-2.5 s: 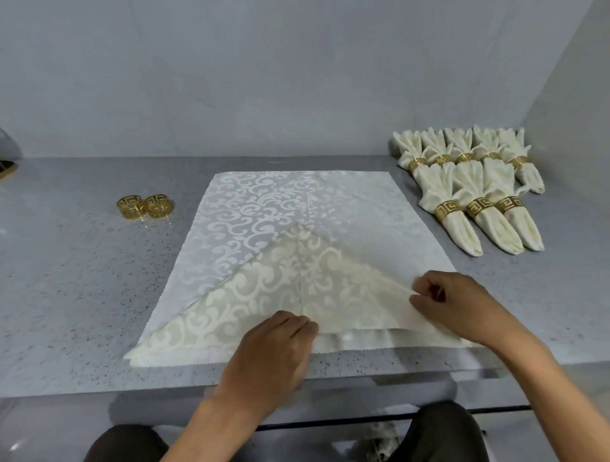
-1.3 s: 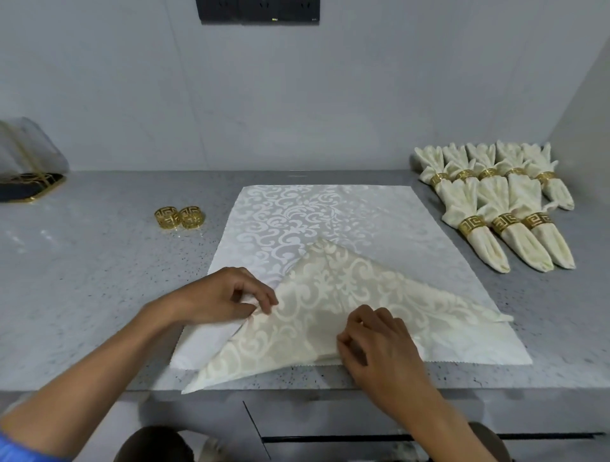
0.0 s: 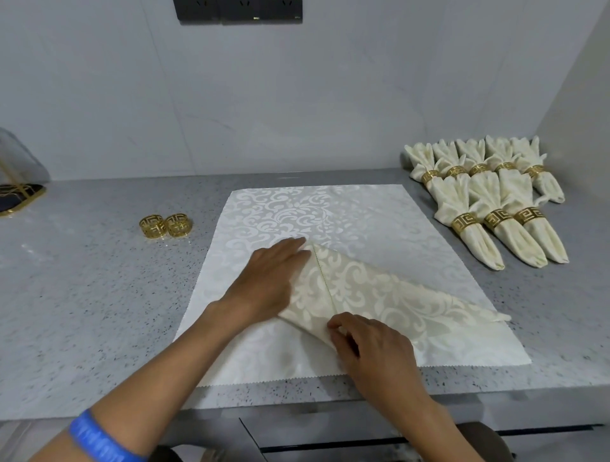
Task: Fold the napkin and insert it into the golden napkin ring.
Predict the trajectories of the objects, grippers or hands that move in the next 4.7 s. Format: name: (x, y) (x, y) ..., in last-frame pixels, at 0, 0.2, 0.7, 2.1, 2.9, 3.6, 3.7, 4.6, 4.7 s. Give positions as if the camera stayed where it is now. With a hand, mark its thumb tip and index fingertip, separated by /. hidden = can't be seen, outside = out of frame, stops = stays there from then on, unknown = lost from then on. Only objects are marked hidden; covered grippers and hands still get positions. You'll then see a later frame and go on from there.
cream patterned cloth napkin: (357, 297) (358, 298) (359, 303) (320, 293) (320, 291) (345, 308) (346, 308) (356, 305) (355, 305)
left hand: (290, 271)/(309, 246) (311, 271)/(314, 248) (346, 312)/(341, 313) (343, 355)/(345, 341) (322, 320)/(328, 322) (323, 332)/(320, 314) (317, 331)/(316, 313) (350, 297)/(347, 269) (357, 322)/(348, 292)
right hand: (335, 330)/(332, 334) (336, 329)/(335, 338) (396, 285)/(383, 284) (332, 247)/(329, 246) (370, 241)/(360, 235) (365, 315)/(370, 304) (366, 314)/(372, 306) (374, 332)/(363, 327) (371, 332)/(363, 332)

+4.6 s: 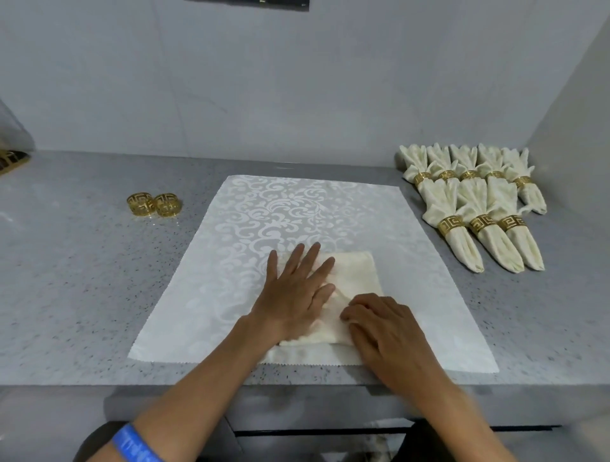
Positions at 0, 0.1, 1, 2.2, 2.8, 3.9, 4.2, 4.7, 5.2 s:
cream patterned cloth napkin: (338, 295) (337, 295) (337, 286) (316, 332) (309, 320) (330, 331) (344, 330) (340, 328) (339, 320)
left hand: (333, 287)/(333, 260) (338, 311)/(332, 282) (307, 285)/(303, 282) (304, 319)/(302, 296) (308, 325)/(305, 317) (320, 323)/(325, 321) (331, 324)/(332, 327) (317, 357)/(326, 328) (307, 341)/(310, 336)
right hand: (354, 322)/(344, 317) (351, 322)/(343, 322) (357, 313)/(353, 307) (355, 374)/(337, 356) (318, 302)/(322, 292) (390, 328)/(387, 326) (380, 323)/(374, 319) (375, 339)/(367, 314) (381, 330)/(370, 317)

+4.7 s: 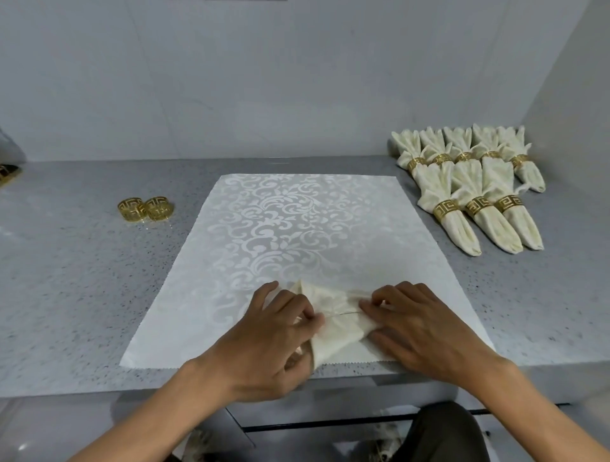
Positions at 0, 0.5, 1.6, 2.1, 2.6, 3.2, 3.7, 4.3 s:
cream patterned cloth napkin: (335, 321) (334, 313) (316, 300) (339, 298) (324, 299) (323, 283) (330, 285) (340, 284)
left hand: (313, 352)/(321, 322) (303, 336)/(307, 331) (309, 278)/(308, 254) (327, 303)/(331, 265) (312, 331)/(317, 300) (305, 281)/(293, 272) (297, 284)/(305, 279) (313, 294)/(318, 282)
right hand: (371, 330)/(363, 305) (377, 321)/(366, 308) (332, 293)/(326, 259) (357, 297)/(352, 269) (355, 318)/(343, 305) (367, 285)/(362, 279) (377, 288)/(377, 290) (392, 289)/(386, 284)

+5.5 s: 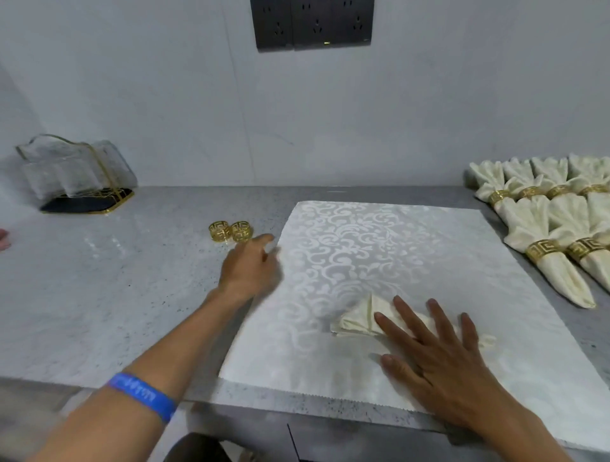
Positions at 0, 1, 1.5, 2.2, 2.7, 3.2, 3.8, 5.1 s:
cream patterned cloth napkin: (383, 321) (402, 323) (396, 325) (429, 327) (423, 325) (418, 320) (409, 331) (417, 335)
golden napkin ring: (241, 231) (392, 292) (403, 303) (505, 335) (498, 326) (448, 319) (431, 336) (410, 331)
left hand: (271, 252)/(272, 245) (392, 308)/(397, 306) (394, 321)/(399, 296) (400, 329)/(404, 312) (405, 329)/(407, 310) (398, 327)/(400, 304) (395, 324)/(403, 323) (391, 321)/(407, 318)
right hand: (384, 357)/(378, 314) (416, 325)/(414, 289) (400, 317)/(389, 278) (487, 350)/(476, 312) (484, 339)/(474, 305) (435, 333)/(431, 305) (437, 358)/(426, 318) (447, 365)/(454, 365)

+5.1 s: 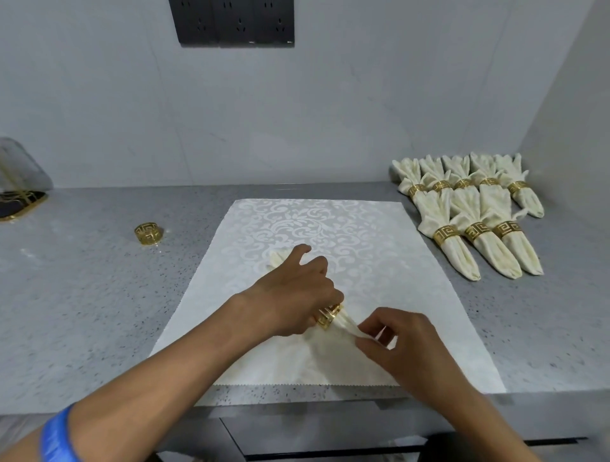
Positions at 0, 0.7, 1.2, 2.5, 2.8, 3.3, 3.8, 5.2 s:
cream patterned cloth napkin: (334, 318) (332, 316) (328, 309) (331, 285) (415, 264) (566, 211) (543, 205) (525, 218)
golden napkin ring: (328, 315) (332, 306) (330, 299) (333, 293) (416, 274) (564, 219) (544, 220) hidden
golden napkin ring: (148, 233) (148, 233) (148, 233) (148, 233) hidden hidden hidden (177, 242)
left hand: (312, 307)/(327, 304) (335, 323)/(333, 267) (322, 307)/(324, 296) (322, 332)/(320, 324) (361, 285)/(363, 285) (386, 280)/(380, 258) (391, 275)/(387, 252) (173, 237)/(179, 235)
right hand: (358, 341)/(362, 340) (330, 322)/(329, 266) (340, 313)/(348, 312) (329, 304)/(349, 318) (428, 287)/(445, 308) (580, 234)/(577, 247) (539, 228)/(545, 231) (296, 310)/(294, 302)

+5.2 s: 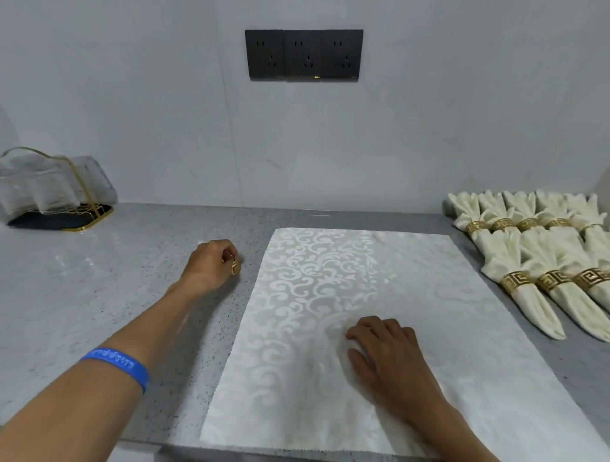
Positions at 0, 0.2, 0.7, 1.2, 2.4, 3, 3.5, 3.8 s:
white patterned cloth napkin: (376, 310) (376, 310) (379, 343) (371, 374) (362, 342) (359, 340) (362, 332) (360, 339)
left hand: (229, 260)/(236, 259) (281, 300)/(283, 301) (297, 455)/(312, 414) (274, 427)/(246, 433) (250, 291)/(235, 305) (250, 286)/(242, 296) (321, 360)/(313, 322) (286, 375)/(276, 336)
right hand: (355, 353)/(352, 343) (353, 353)/(349, 340) outside/(448, 447) (555, 459)/outside (475, 294)/(495, 311) (472, 293)/(491, 309) (359, 370)/(361, 337) (489, 396)/(491, 356)

